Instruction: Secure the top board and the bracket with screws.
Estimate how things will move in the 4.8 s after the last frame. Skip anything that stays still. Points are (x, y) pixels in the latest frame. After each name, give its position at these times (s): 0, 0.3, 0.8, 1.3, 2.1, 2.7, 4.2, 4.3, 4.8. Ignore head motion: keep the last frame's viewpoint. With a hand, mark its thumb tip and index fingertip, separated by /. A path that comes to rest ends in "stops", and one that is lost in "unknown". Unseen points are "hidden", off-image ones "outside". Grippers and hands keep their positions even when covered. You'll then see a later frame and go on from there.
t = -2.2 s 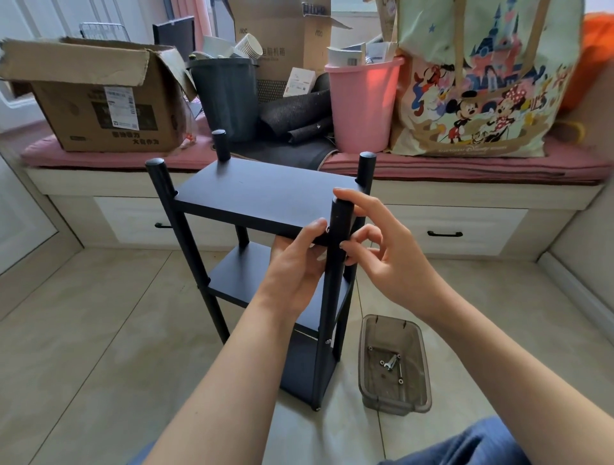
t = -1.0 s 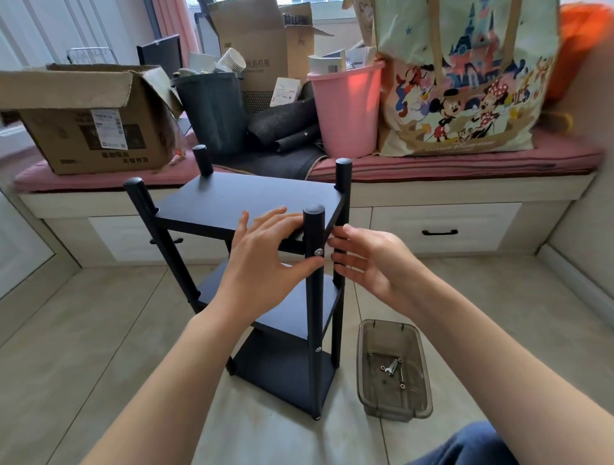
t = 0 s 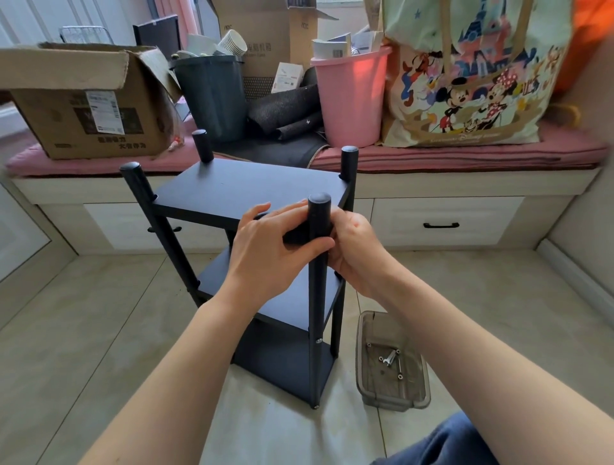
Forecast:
black three-tier shelf rack: (269, 283) (273, 282) (299, 273) (314, 262) (321, 259) (290, 278) (111, 310) (104, 313) (130, 343)
small metal nut: (369, 344) (369, 344) (369, 344) (369, 344) (371, 345) (378, 279) hidden hidden hidden
left hand: (331, 233)/(327, 206) (337, 234)/(327, 209) (343, 222)/(328, 206) (345, 219)/(329, 211) (346, 220)/(330, 211) (356, 223)/(337, 209) (24, 203)/(11, 191) outside outside
right hand: (325, 205)/(301, 217) (355, 226)/(336, 241) (385, 314)/(379, 318) (376, 346)/(373, 350) (373, 343)/(374, 350) (368, 273)/(363, 275) (137, 223)/(140, 226) (119, 226)/(123, 227) (94, 271)/(100, 275)

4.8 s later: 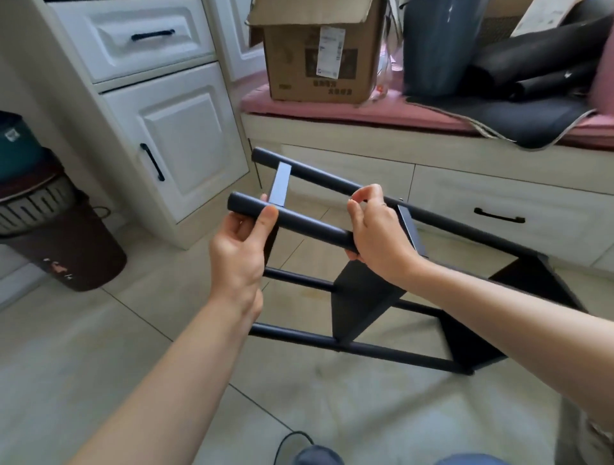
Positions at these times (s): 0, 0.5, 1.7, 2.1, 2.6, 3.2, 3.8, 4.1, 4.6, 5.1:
black three-tier shelf rack: (369, 283) (394, 316) (389, 311) stops
left hand: (270, 208)/(265, 200) (285, 311)/(283, 299) (295, 343)/(300, 298) (302, 339)/(316, 307) (303, 349)/(305, 308) stops
right hand: (350, 198)/(351, 204) (347, 275)/(351, 276) (307, 328)/(308, 334) (305, 332)/(307, 336) (296, 340)/(296, 339) (295, 340)/(297, 340) (294, 340)/(299, 339) (293, 341)/(303, 342) (294, 339)/(299, 341) (294, 340)/(294, 344)

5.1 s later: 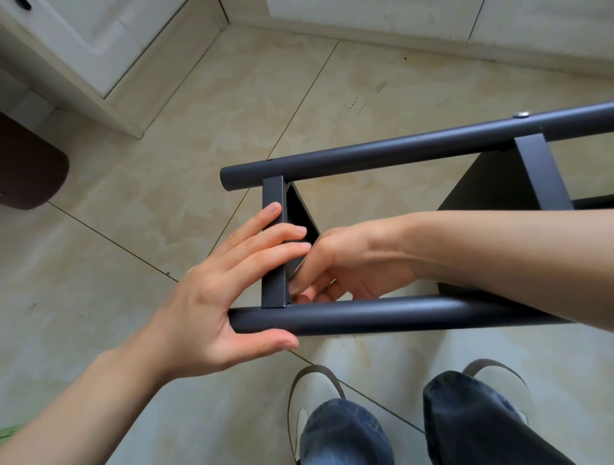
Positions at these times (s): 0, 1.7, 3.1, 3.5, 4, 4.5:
left hand: (306, 322)/(303, 244) (301, 320)/(295, 222) (304, 312)/(289, 212) stops
right hand: (287, 293)/(288, 303) (294, 293)/(288, 307) (283, 279)/(294, 292) (286, 277)/(295, 291) (287, 284)/(303, 294) (288, 287)/(302, 296)

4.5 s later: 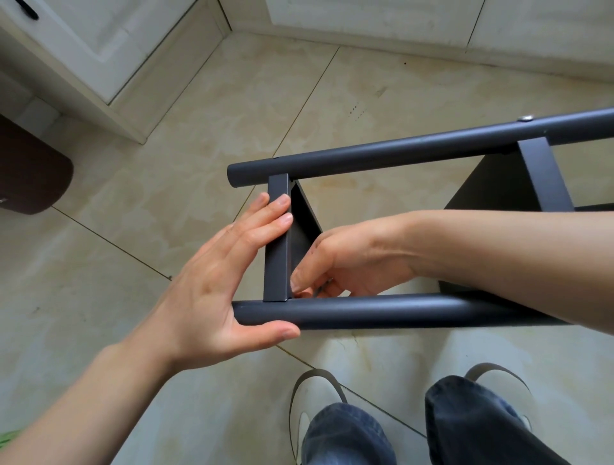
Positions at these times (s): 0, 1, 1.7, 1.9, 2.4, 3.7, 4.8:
black three-tier shelf rack: (491, 232) (534, 261) (524, 253) (559, 232) hidden hidden hidden
left hand: (305, 316)/(292, 217) (302, 309)/(279, 320) (281, 275)/(342, 297) (232, 231)/(316, 255) unknown
right hand: (289, 290)/(302, 300) (409, 136)/(395, 121) (408, 138)/(399, 132) (439, 68)/(417, 53) unknown

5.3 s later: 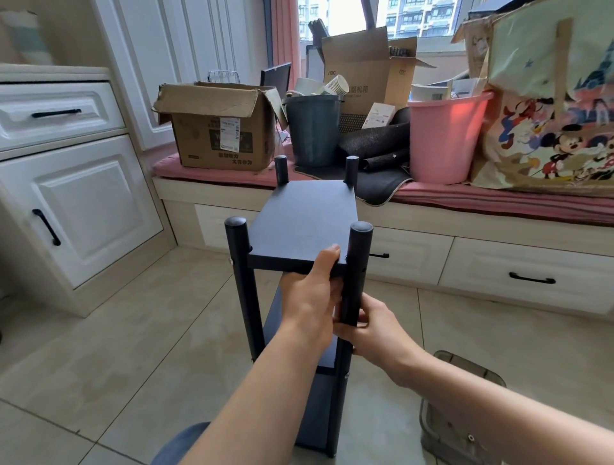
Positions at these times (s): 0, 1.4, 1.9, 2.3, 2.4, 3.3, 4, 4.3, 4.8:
black three-tier shelf rack: (304, 309) (358, 308) (363, 298) (363, 299) (366, 298) (375, 294) (343, 306) (331, 308) (327, 310)
translucent gray plastic container: (462, 407) (462, 407) (440, 416) (408, 423) stops
long silver screw: hidden hidden (412, 418) (412, 418) (412, 418) hidden hidden (407, 335) (412, 261)
left hand: (335, 251)/(341, 261) (362, 242)/(408, 268) (366, 243)/(392, 261) (365, 242)/(388, 258) (363, 242)/(400, 263) (366, 244)/(408, 272) (369, 247)/(378, 249) (367, 247)/(371, 251) (367, 249)/(366, 243)
right hand: (330, 323)/(334, 313) (441, 387)/(451, 404) (397, 429)/(415, 416) (362, 445)/(373, 437) (372, 432)/(377, 433) (403, 420)/(394, 418) (398, 394)/(397, 391) (412, 339)/(417, 335) (417, 271)/(429, 276)

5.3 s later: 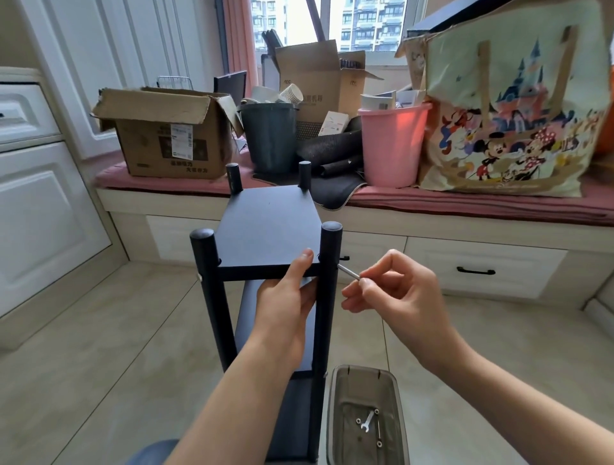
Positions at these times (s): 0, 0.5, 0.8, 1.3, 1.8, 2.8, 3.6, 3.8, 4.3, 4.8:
long silver screw: (349, 272) (348, 273) (346, 274) (341, 270) (338, 270) stops
right hand: (362, 282)/(367, 285) (361, 283)/(365, 287) (358, 284)/(363, 287) (346, 281)/(347, 276) (340, 275)/(344, 269) (342, 278)/(343, 269) (334, 273)/(339, 269) stops

